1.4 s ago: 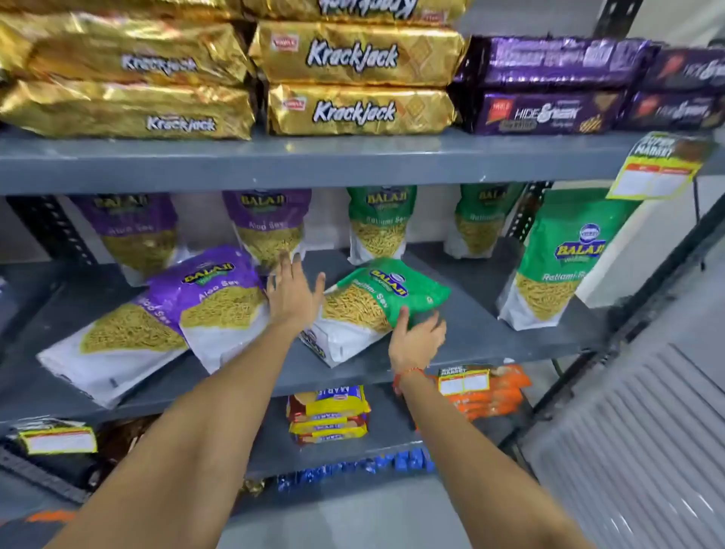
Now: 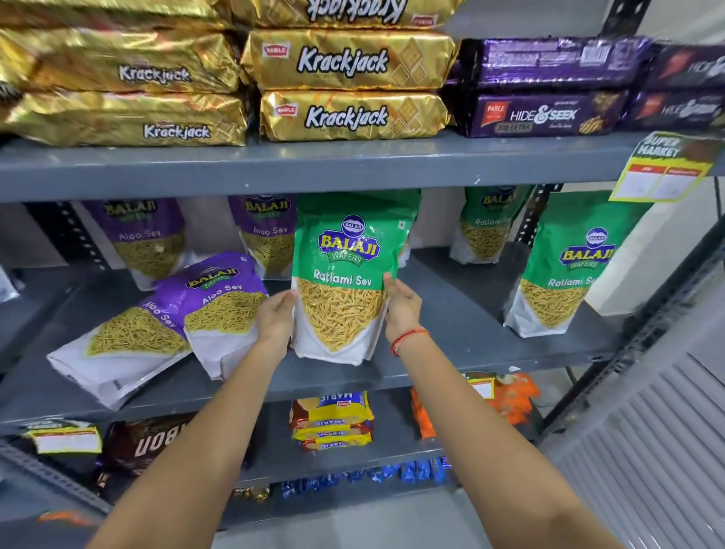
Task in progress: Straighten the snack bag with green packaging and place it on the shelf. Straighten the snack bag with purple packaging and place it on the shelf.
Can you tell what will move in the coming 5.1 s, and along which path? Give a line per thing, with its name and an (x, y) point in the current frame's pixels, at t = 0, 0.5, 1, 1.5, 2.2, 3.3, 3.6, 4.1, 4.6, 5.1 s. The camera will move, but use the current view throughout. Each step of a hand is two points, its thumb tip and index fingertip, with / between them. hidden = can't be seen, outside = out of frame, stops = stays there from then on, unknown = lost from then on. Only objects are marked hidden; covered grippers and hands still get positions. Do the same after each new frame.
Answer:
green Balaji Ratlami Sev bag: (346, 275) (419, 264) (439, 275) (452, 276) stops
purple Balaji Aloo Sev bag: (221, 311) (221, 311) (221, 311) (221, 311) (211, 287) (319, 282) stops
purple Balaji Aloo Sev bag: (125, 345) (125, 345) (125, 345) (125, 345) (125, 345) (125, 345) (125, 345) (134, 335) (125, 321) (97, 289)
left hand: (292, 294)/(294, 292) (373, 288)/(378, 291) (392, 302)/(393, 299) (217, 309)/(216, 314) (209, 356)/(201, 343) (299, 349)/(283, 327) (246, 327)/(236, 308) (108, 323)/(92, 327) (99, 342)/(97, 348) (91, 341)/(77, 329)
right hand: (383, 280)/(377, 280) (458, 251)/(444, 256) (478, 279)/(471, 282) (336, 309)/(335, 313) (248, 353)/(275, 325) (330, 356)/(357, 329) (309, 359)/(330, 349) (146, 342)/(190, 347) (125, 362)/(178, 320) (132, 352)/(153, 314)

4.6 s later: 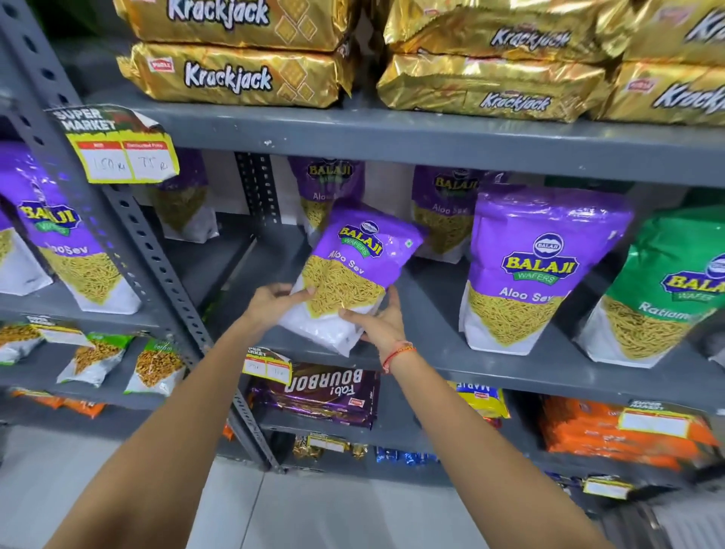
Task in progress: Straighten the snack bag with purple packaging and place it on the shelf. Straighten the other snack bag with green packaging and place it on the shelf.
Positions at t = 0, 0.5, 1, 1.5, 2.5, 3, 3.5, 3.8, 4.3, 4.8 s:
green Balaji Ratlami Sev bag: (668, 292) (668, 292) (668, 292) (668, 292) (668, 292) (668, 292) (668, 292) (668, 292) (668, 292) (634, 283)
purple Balaji Aloo Sev bag: (530, 272) (530, 272) (530, 272) (530, 272) (530, 272) (530, 272) (472, 263) (461, 262) (455, 260) (455, 260)
purple Balaji Aloo Sev bag: (349, 277) (343, 244) (355, 249) (354, 250) (298, 249) (278, 252) stops
left hand: (314, 291)/(302, 295) (316, 289)/(300, 276) (332, 311)/(318, 294) (334, 323)/(321, 296) (294, 324)/(279, 298) (461, 341)/(434, 298) (434, 328)/(425, 309) (426, 328)/(417, 308) (560, 353)/(547, 331) (590, 346)/(578, 326)
right hand: (337, 313)/(374, 283) (352, 306)/(368, 275) (363, 315)/(383, 293) (356, 325)/(376, 298) (325, 330)/(348, 296) (509, 338)/(552, 321) (457, 329)/(486, 307) (451, 328)/(477, 309) (632, 348)/(680, 349) (618, 337)/(649, 322)

